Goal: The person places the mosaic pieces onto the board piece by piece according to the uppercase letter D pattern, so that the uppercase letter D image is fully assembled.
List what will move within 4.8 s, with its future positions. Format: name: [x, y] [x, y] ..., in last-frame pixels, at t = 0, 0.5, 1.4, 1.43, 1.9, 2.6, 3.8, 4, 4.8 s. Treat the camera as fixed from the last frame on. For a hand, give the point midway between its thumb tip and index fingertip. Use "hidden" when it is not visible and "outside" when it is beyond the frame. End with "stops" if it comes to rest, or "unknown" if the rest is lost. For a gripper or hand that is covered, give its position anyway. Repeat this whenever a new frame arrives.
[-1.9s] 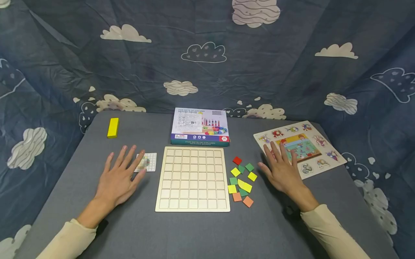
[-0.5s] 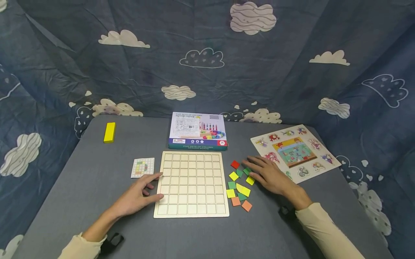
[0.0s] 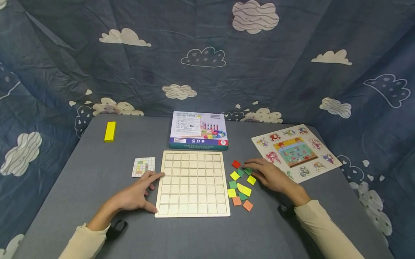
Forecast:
green square tile: [248, 171] [248, 171] [248, 171] [248, 171] [246, 168] [235, 166] [203, 163] [197, 164] [181, 162]
right hand: [252, 170] [252, 170] [252, 171] [252, 171] [250, 168] [238, 166] [207, 163] [201, 164] [186, 162]

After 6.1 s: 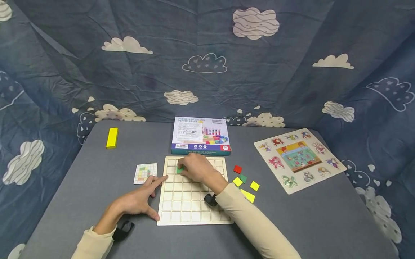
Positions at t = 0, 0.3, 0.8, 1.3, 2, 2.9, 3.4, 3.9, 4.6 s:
right hand: [186, 171] [186, 171] [187, 170] [191, 171] [213, 176] [237, 188] [241, 190] stops

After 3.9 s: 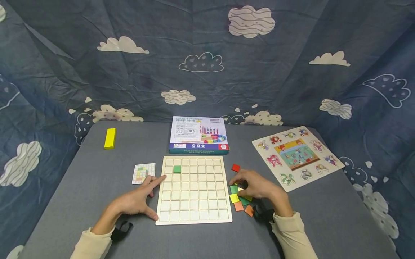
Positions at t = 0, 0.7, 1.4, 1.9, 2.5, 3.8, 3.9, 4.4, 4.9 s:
green square tile: [234, 189] [234, 189] [234, 188] [231, 184] [221, 179] [192, 166] [192, 166] [187, 167] [185, 170]
right hand: [239, 189] [239, 190] [239, 189] [237, 184] [225, 179] [198, 166] [197, 166] [194, 167] [194, 170]

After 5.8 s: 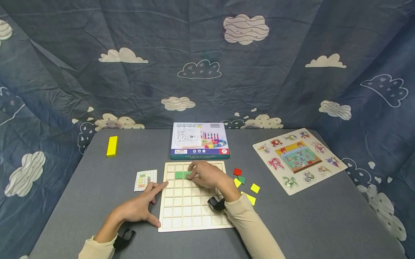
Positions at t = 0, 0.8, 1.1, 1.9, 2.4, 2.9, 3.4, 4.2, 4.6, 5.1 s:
right hand: [196, 178] [195, 174] [203, 175] [234, 183] [253, 184] [256, 190] [257, 190] [256, 190] [255, 187] [253, 181]

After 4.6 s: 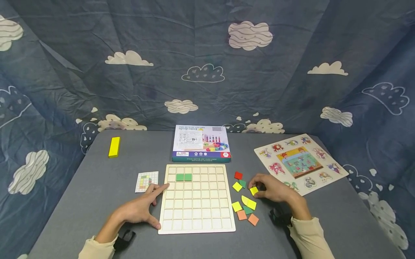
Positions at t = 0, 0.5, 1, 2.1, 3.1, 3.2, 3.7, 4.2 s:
yellow square tile: [254, 191] [253, 185] [241, 180] [203, 176] [196, 178] stops
right hand: [256, 191] [254, 185] [243, 181] [207, 177] [203, 178] [204, 178] [203, 183] [204, 179]

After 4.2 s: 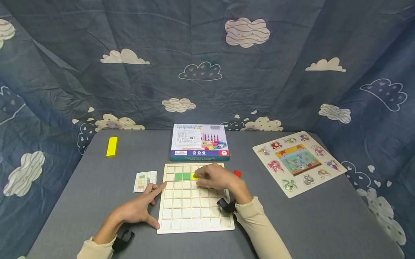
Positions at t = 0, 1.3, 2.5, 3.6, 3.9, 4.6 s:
yellow square tile: hidden [235, 184] [234, 184] [226, 179] [219, 179] [201, 180]
right hand: [202, 178] [238, 185] [239, 184] [230, 180] [223, 179] [207, 181]

